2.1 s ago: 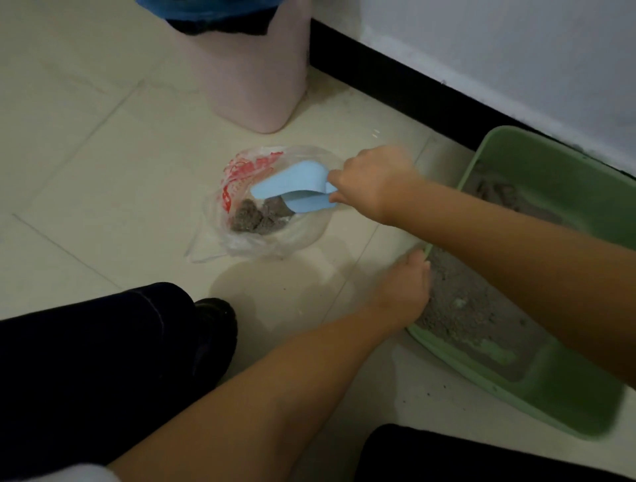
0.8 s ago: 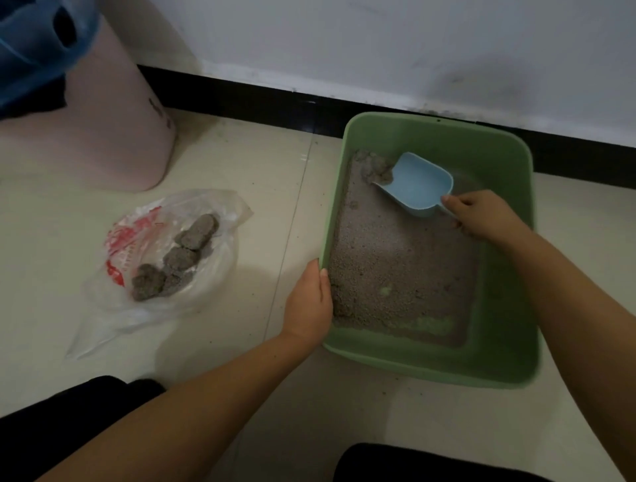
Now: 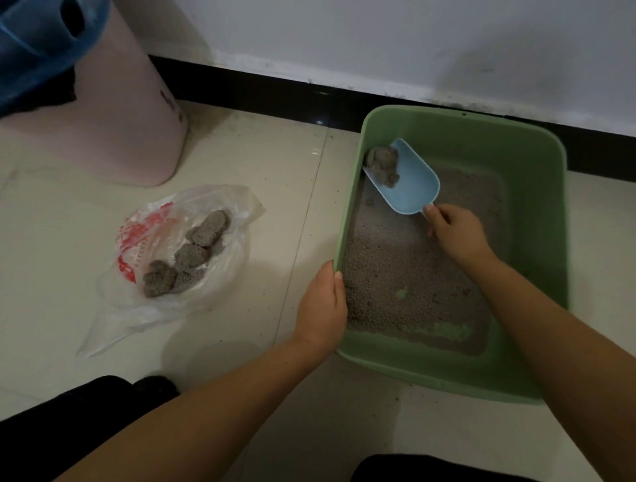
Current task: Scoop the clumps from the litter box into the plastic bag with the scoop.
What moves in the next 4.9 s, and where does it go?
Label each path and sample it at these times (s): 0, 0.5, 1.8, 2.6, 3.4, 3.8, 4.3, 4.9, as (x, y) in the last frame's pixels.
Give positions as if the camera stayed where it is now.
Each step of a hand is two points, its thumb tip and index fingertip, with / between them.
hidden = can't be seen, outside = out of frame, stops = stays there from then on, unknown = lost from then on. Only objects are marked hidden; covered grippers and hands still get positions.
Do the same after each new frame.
light blue litter scoop: (407, 182) (404, 181) (407, 174) (194, 255) (170, 233) (414, 219) (407, 310) (404, 301)
large grey litter clumps: (383, 165) (382, 170) (393, 179) (230, 257) hidden hidden hidden hidden
left hand: (340, 270)/(344, 272) (341, 271)/(343, 271) (339, 265)/(337, 269) (148, 248)/(141, 239) (134, 244)/(126, 234) (296, 238)/(297, 253) (337, 298)/(350, 278) (335, 298)/(348, 276)
right hand: (426, 205)/(426, 229) (425, 209)/(430, 211) (426, 209)/(421, 232) (225, 258)/(242, 283) (186, 219)/(221, 233) (465, 245)/(473, 271) (434, 310)/(445, 303) (435, 311)/(455, 342)

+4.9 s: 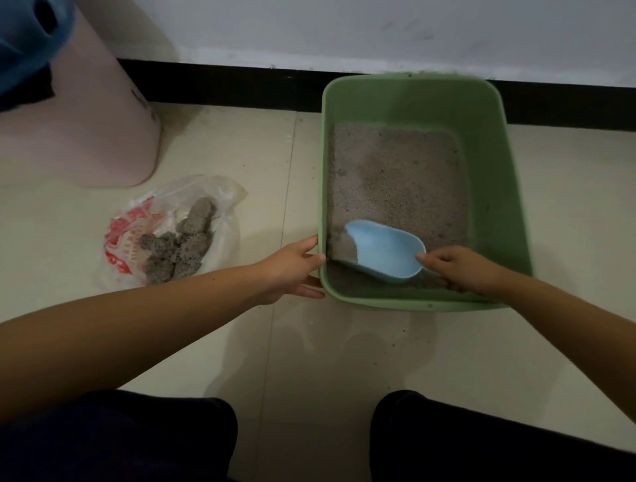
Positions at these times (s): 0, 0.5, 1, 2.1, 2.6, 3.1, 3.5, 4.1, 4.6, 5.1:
light blue litter scoop: (387, 251) (425, 170) (370, 161) (395, 178) (413, 190) (400, 165) (257, 186) (165, 223) (258, 146) (432, 243)
clear plastic bag with red print: (174, 235) (174, 235) (174, 235) (174, 235) (174, 235) (174, 235) (168, 247) (168, 256) (172, 250) (171, 233)
small grey litter clumps: hidden (345, 171) (338, 154) (387, 185) (404, 193) (380, 177) (224, 208) (116, 247) hidden hidden
left hand: (324, 255)/(333, 236) (323, 255)/(334, 237) (324, 255)/(333, 229) (323, 254)/(333, 230) (323, 254)/(333, 230) (314, 250)/(322, 236) (126, 239)/(111, 216) (119, 243)/(129, 255) (157, 210)/(161, 201) (337, 240)/(321, 207)
right hand: (415, 255)/(435, 277) (449, 174)/(471, 196) (391, 165)/(404, 170) (420, 198)/(428, 221) (437, 211)/(450, 238) (434, 195)/(437, 221) (296, 197)/(310, 223) (175, 208)/(204, 213) (279, 131)/(312, 153) (463, 240)/(476, 262)

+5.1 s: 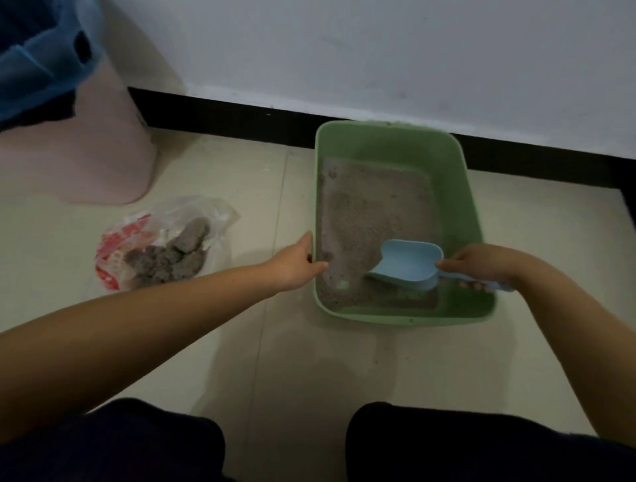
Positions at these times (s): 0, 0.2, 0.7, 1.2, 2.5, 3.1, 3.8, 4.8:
light blue litter scoop: (410, 265) (382, 246) (399, 207) (357, 183) (374, 204) (362, 215) (375, 195) (358, 168)
right hand: (437, 262)/(448, 282) (400, 250)/(402, 270) (422, 209)/(427, 213) (374, 196)/(377, 191) (396, 217)/(398, 212) (385, 240)/(384, 254) (392, 217)/(392, 236) (371, 200)/(370, 215)

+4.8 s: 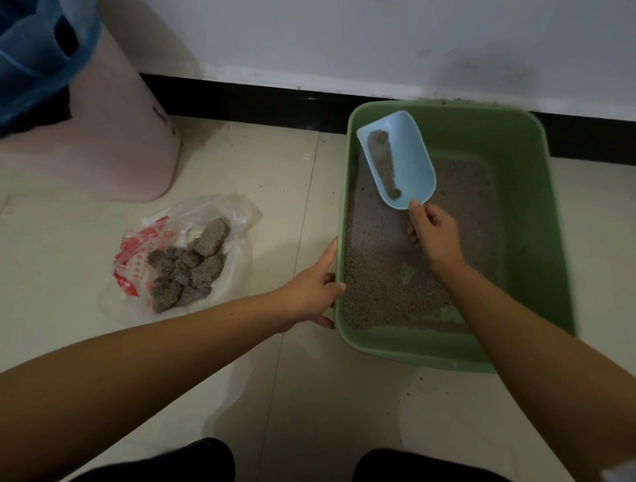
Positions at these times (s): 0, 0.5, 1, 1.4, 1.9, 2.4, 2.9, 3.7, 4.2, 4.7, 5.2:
light blue litter scoop: (399, 164) (365, 172) (200, 250) (156, 267) (210, 203) (483, 292) (408, 290) (458, 189) (426, 216) (395, 228) (407, 235)
clear plastic bag with red print: (182, 259) (182, 259) (191, 268) (190, 274) (190, 272) (183, 258) stops
left hand: (343, 283)/(335, 235) (316, 281)/(328, 255) (132, 270)/(113, 264) (129, 274)/(138, 289) (144, 260)/(130, 233) (348, 287)/(337, 259) (341, 290)/(346, 263) (341, 291)/(346, 264) (341, 292)/(345, 264) (340, 292)/(342, 264) (341, 291)/(340, 262)
right hand: (414, 203)/(411, 223) (400, 202)/(395, 223) (231, 254)/(252, 269) (173, 258)/(198, 259) (232, 196)/(268, 217) (516, 291)/(541, 319) (437, 284)/(458, 316) (495, 203)/(497, 200) (463, 225)/(463, 227) (432, 247)/(423, 234) (446, 255)/(437, 241)

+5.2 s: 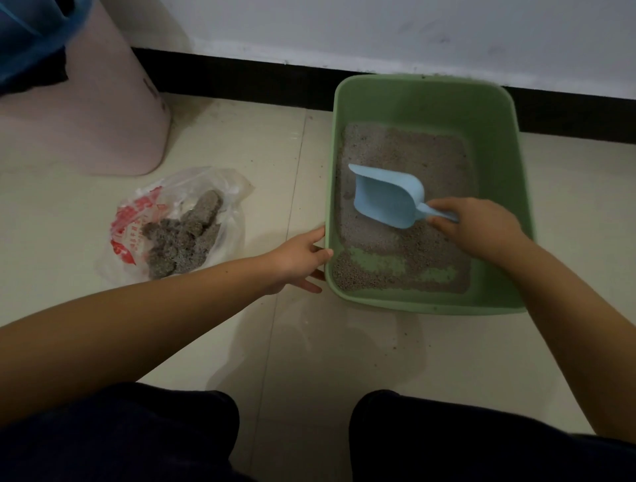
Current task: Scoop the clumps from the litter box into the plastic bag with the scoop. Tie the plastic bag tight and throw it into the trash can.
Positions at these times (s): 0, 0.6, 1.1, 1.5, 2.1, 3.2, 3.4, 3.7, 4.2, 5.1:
light blue litter scoop: (391, 197) (395, 188) (398, 182) (368, 173) (95, 218) (182, 165) (199, 179) (231, 212) (210, 219) (210, 219)
clear plastic bag with red print: (178, 228) (178, 228) (178, 228) (178, 228) (184, 245) (179, 234) (180, 237) (183, 238) (189, 236) (152, 233)
left hand: (331, 249)/(329, 225) (331, 250)/(331, 225) (330, 249)/(336, 227) (314, 246)/(321, 244) (134, 247)/(127, 257) (130, 254)/(133, 258) (129, 264)/(134, 268) (138, 256)/(143, 270) (154, 268)/(143, 264) (45, 226)/(39, 231)
right hand: (426, 212)/(418, 203) (424, 231)/(413, 219) (424, 231)/(414, 217) (421, 213)/(407, 207) (225, 202)/(226, 209) (262, 175)/(272, 179) (263, 190)/(266, 197) (270, 250)/(259, 251) (247, 194)/(252, 177) (168, 142)/(179, 151)

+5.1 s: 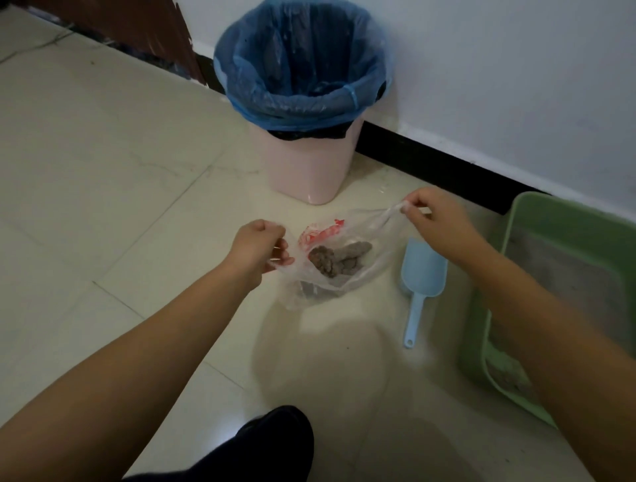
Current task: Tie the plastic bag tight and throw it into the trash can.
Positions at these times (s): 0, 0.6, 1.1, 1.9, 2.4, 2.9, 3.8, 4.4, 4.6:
clear plastic bag with red print: (336, 259) (341, 244) (351, 263) (355, 276) (347, 279) (345, 273) (341, 279) (364, 54) outside
left hand: (283, 230)/(283, 233) (329, 161)/(336, 154) (348, 208)/(359, 203) (352, 239)/(355, 248) (349, 234)/(353, 235) (268, 261)/(278, 253) (348, 270)/(338, 259) outside outside
right hand: (402, 203)/(402, 211) (379, 178)/(364, 164) (364, 191)/(349, 223) (367, 244)/(357, 245) (357, 235)/(352, 236) (431, 257)/(422, 262) (348, 273)/(340, 255) outside outside

